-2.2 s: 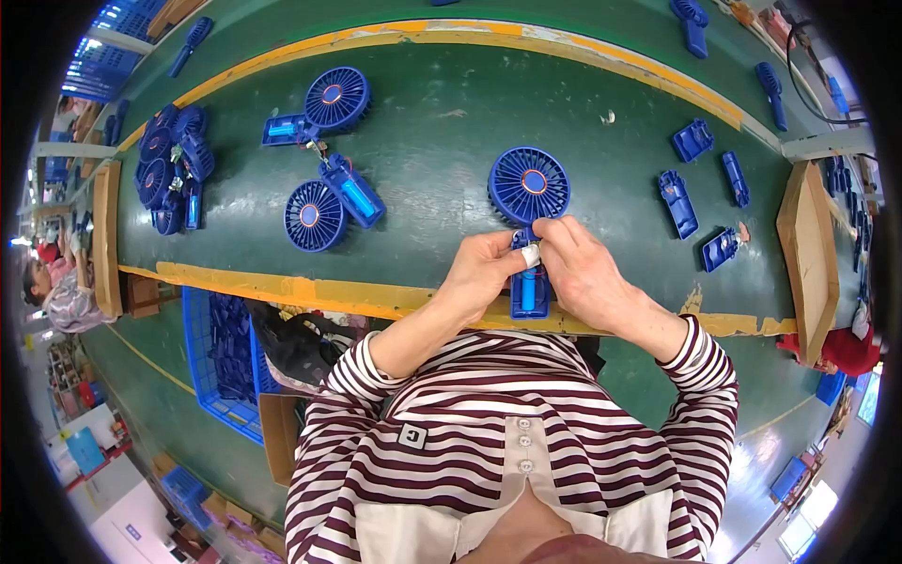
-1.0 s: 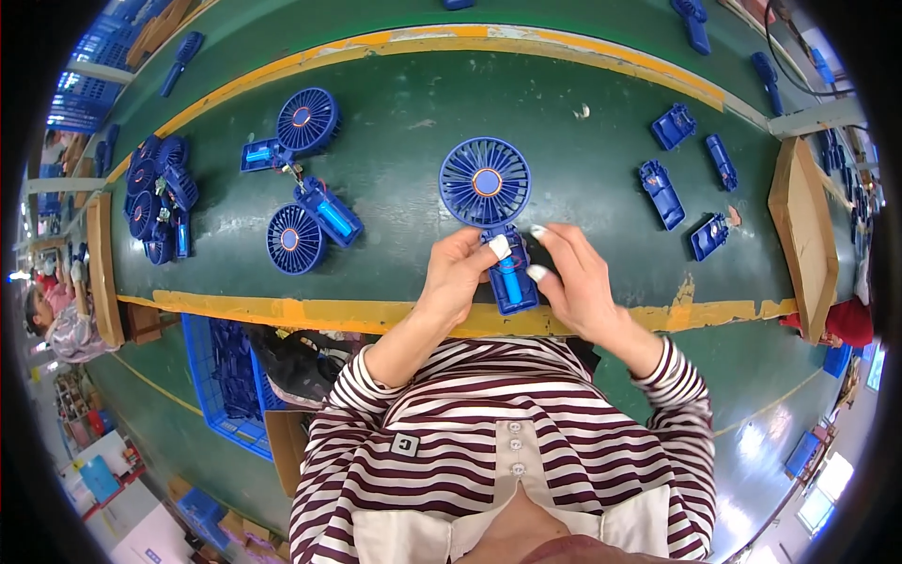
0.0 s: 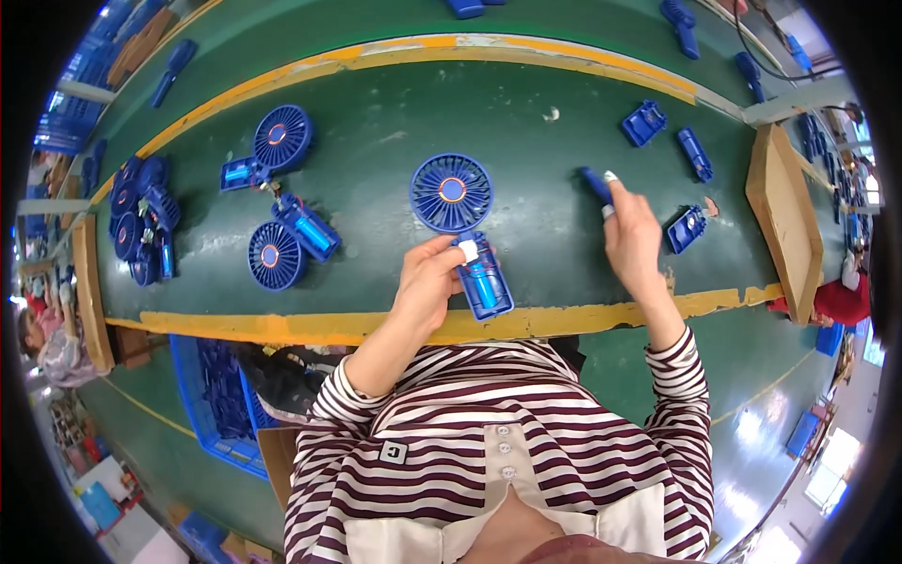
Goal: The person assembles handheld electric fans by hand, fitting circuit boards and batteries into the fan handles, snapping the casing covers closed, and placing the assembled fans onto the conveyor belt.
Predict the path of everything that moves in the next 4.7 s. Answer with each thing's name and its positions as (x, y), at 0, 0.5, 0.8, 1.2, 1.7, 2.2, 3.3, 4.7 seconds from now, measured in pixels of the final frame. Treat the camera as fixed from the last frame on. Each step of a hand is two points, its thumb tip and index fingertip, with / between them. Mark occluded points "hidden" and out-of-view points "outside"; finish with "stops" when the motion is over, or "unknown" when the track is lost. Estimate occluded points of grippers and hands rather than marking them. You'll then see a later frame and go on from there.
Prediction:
blue handheld fan: (464, 230) (465, 236) (470, 236) (463, 234) (466, 232) (474, 234) (473, 231) outside
blue handle cover: (598, 188) (573, 202) (559, 229) (492, 279) (489, 278) (497, 282) (497, 279) outside
left hand: (466, 249)/(479, 240) (475, 254)/(483, 247) (470, 247)/(488, 247) (450, 228)/(485, 241) (462, 231)/(489, 244) (487, 246)/(498, 247) (480, 248)/(490, 242) (346, 293)/(356, 258)
right hand: (615, 216)/(612, 181) (587, 240)/(594, 198) (566, 267)/(582, 219) (508, 318)/(518, 264) (498, 319)/(511, 269) (496, 324)/(514, 271) (492, 292)/(497, 283) (549, 1)/outside

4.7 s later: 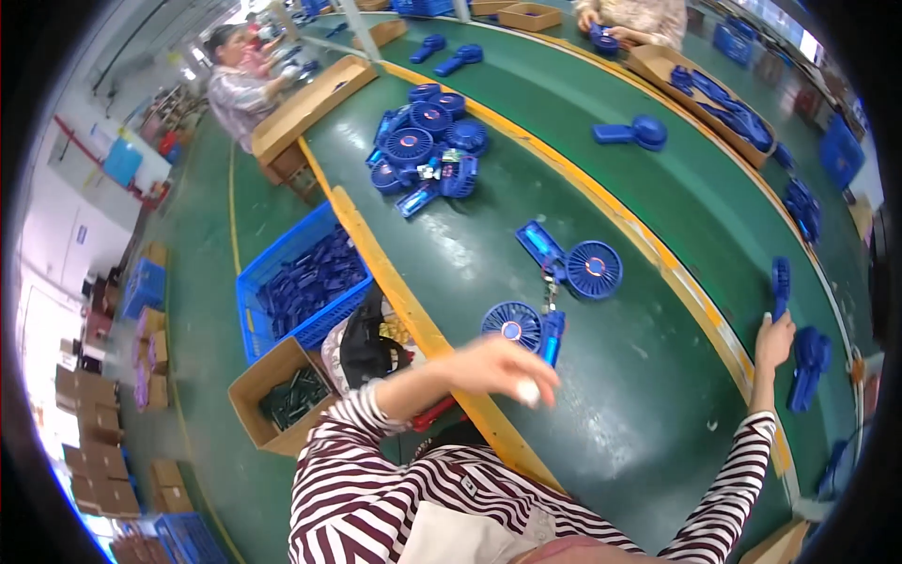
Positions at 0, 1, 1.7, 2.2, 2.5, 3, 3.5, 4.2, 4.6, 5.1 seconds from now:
blue handheld fan: (779, 286) (784, 326) stops
blue handle cover: (778, 309) (780, 344) stops
round blue fan head: (593, 269) (612, 311) (666, 443) (660, 451) (673, 458) (669, 474) (646, 453) (643, 422) (635, 440) (636, 438)
blue fan handle with battery: (540, 245) (540, 245) (592, 404) (590, 410) (582, 427) (579, 446) (591, 472) (579, 456) (566, 472) (572, 470)
bunch of unassembled blue fans: (440, 169) (500, 233) (525, 260) stops
left hand: (532, 396)/(554, 383) (524, 209)/(513, 176) (558, 305)/(577, 293) (579, 415)/(590, 393) (588, 432)/(585, 417) (584, 447)/(586, 434) (592, 474)/(599, 465) (601, 428)/(598, 441) (590, 447)/(587, 460) (595, 448)/(590, 463)
right hand: (769, 317)/(787, 311) (592, 328)/(613, 287) (654, 448)/(698, 431) (632, 450)/(689, 422) (652, 452)/(703, 431) (686, 453)/(683, 432) (654, 416)/(648, 411) (608, 470)/(623, 462) (589, 468)/(603, 456) (599, 460)/(611, 455)

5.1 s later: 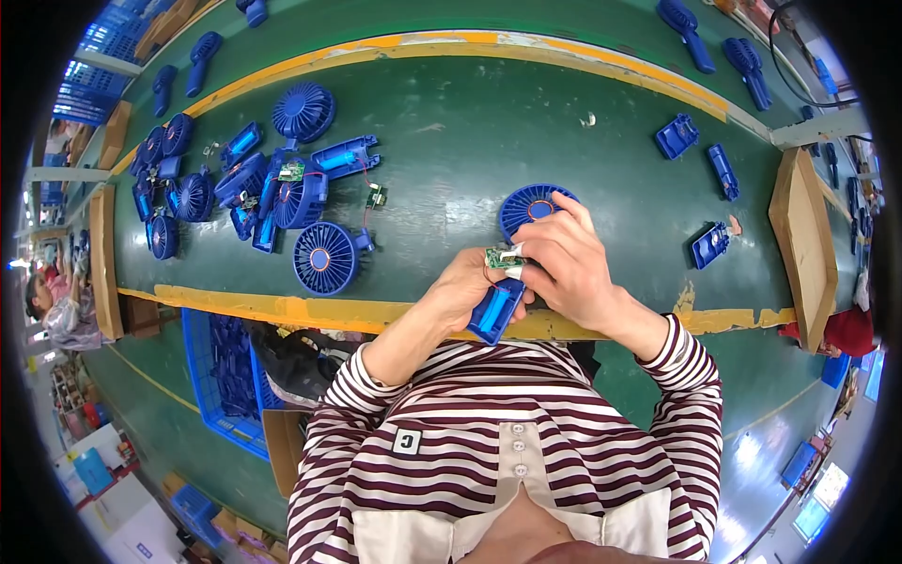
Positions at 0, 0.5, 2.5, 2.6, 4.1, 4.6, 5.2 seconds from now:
round blue fan head: (536, 213) (511, 189) (513, 194) (517, 195) (492, 188) (494, 187) (504, 181)
blue fan handle with battery: (496, 306) (511, 287) (518, 288) (520, 289) (512, 278) stops
left hand: (514, 256)/(526, 273) (502, 237)/(520, 237) (519, 253)/(526, 253) (524, 256)/(530, 252) (507, 245)/(513, 236) (509, 249)/(514, 239) (510, 242)/(517, 236)
right hand: (525, 266)/(528, 251) (532, 281)/(532, 272) (543, 276)/(538, 255) (545, 277)/(538, 257) (559, 279)/(553, 235) (542, 293)/(531, 257) (697, 268)/(706, 239)

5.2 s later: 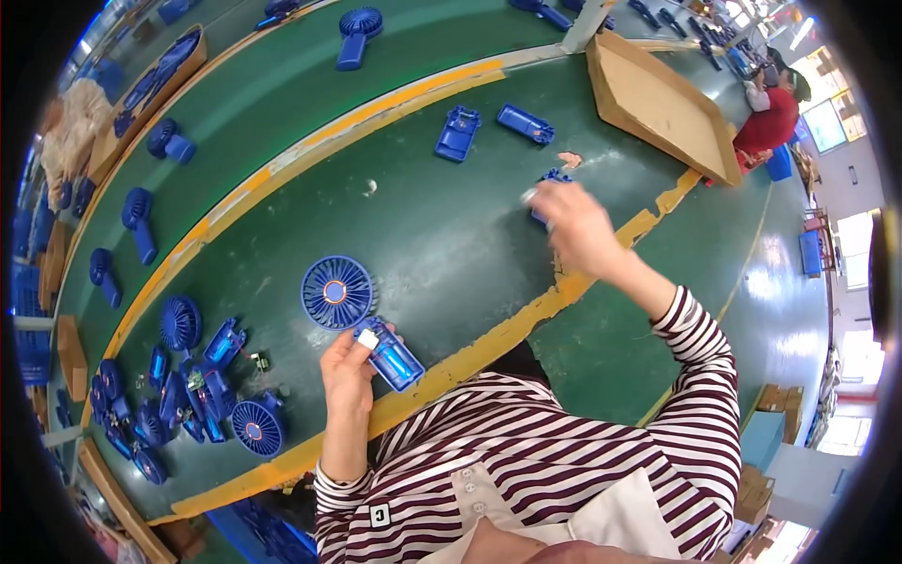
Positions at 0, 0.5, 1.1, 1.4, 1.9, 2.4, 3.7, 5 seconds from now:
blue handle cover: (550, 192) (429, 246) (448, 266) (450, 281) (412, 348) (416, 346) (430, 339) (307, 103)
round blue fan head: (337, 290) (343, 300) (359, 289) (374, 287) (391, 277) (383, 284) (369, 286) (284, 78)
blue fan handle with battery: (390, 355) (403, 359) (420, 350) (435, 347) (443, 341) (432, 342) (438, 339) (307, 103)
left hand: (371, 334)/(378, 323) (362, 351)/(369, 334) (364, 344)/(375, 333) (376, 345)/(386, 334) (347, 337)/(378, 324) (363, 334)/(386, 327) (388, 348)/(381, 321) (377, 352)/(373, 328)
right hand: (548, 231)/(535, 203) (449, 274)/(433, 226) (467, 292)/(461, 253) (455, 304)/(447, 262) (417, 372)/(396, 329) (410, 373)/(394, 331) (400, 365)/(396, 349) (322, 146)/(308, 125)

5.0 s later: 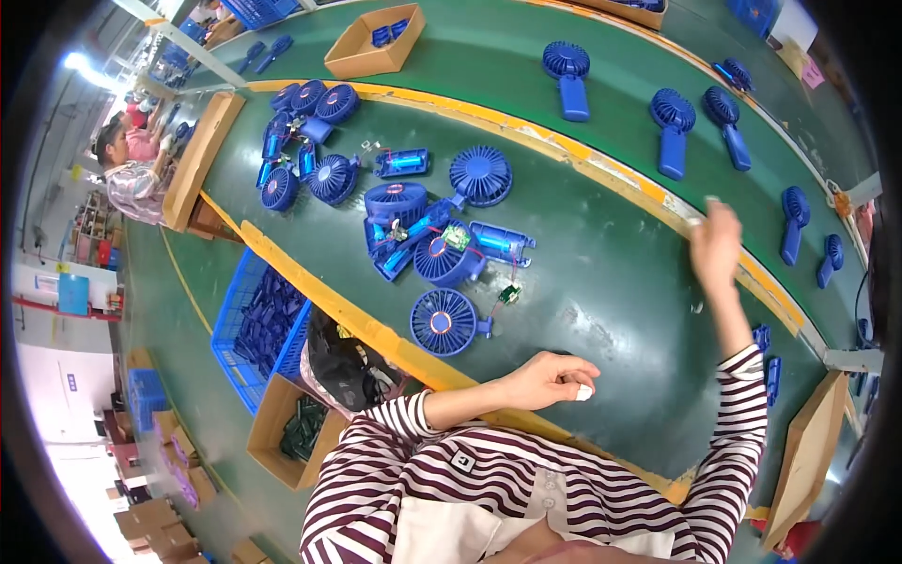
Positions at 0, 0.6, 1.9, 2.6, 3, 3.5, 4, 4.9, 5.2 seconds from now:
round blue fan head: (444, 321) (445, 324) (624, 433) (648, 386) (625, 381) (630, 383) (621, 366) (631, 358) (627, 334)
blue fan handle with battery: (500, 244) (527, 254) (614, 315) (553, 403) (564, 415) (567, 414) (558, 413) (576, 412) (584, 402)
left hand: (580, 394)/(594, 376) (463, 345)/(446, 305) (610, 330)/(603, 309) (575, 403)/(575, 394) (578, 421)/(591, 402) (597, 402)/(593, 402) (595, 393)/(589, 399) (593, 404)/(610, 398) (603, 361)/(614, 372)
right hand: (698, 227)/(707, 204) (540, 274)/(549, 240) (607, 447)/(667, 420) (674, 346)/(654, 337) (633, 341)/(624, 336) (644, 349)/(649, 332) (605, 433)/(606, 420) (628, 416)/(628, 410) (621, 401)/(624, 397)

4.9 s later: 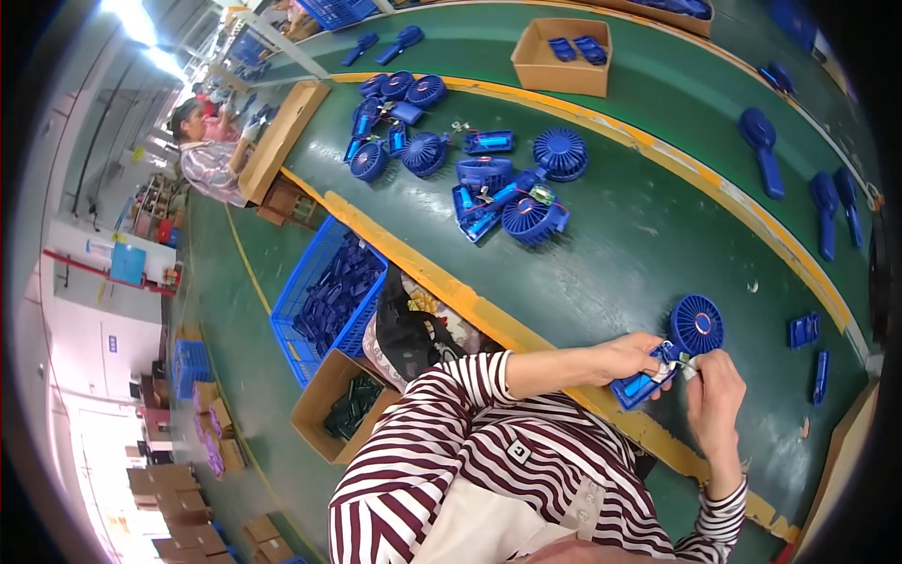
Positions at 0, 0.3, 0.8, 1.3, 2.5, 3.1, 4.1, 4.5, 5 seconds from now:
round blue fan head: (696, 324) (693, 301) (686, 303) (692, 316) (688, 317) (685, 319) (679, 315) (661, 276) (660, 289)
blue fan handle with battery: (643, 379) (651, 370) (652, 376) (656, 388) (648, 387) (645, 388) (650, 392) (667, 347) (668, 365)
left hand: (659, 371)/(675, 369) (670, 327)/(679, 343) (667, 339)/(673, 346) (664, 338)/(671, 352) (658, 349)/(665, 359) (658, 368)/(662, 369) (663, 359)/(665, 362) (666, 329)/(674, 328) (669, 343)/(677, 327)
right hand: (693, 381)/(694, 372) (686, 369)/(689, 361) (670, 378)/(675, 370) (692, 373)/(694, 363) (665, 390)/(674, 370) (661, 390)/(670, 370) (672, 380)/(677, 371) (654, 377)/(666, 368) (682, 365)/(707, 350)

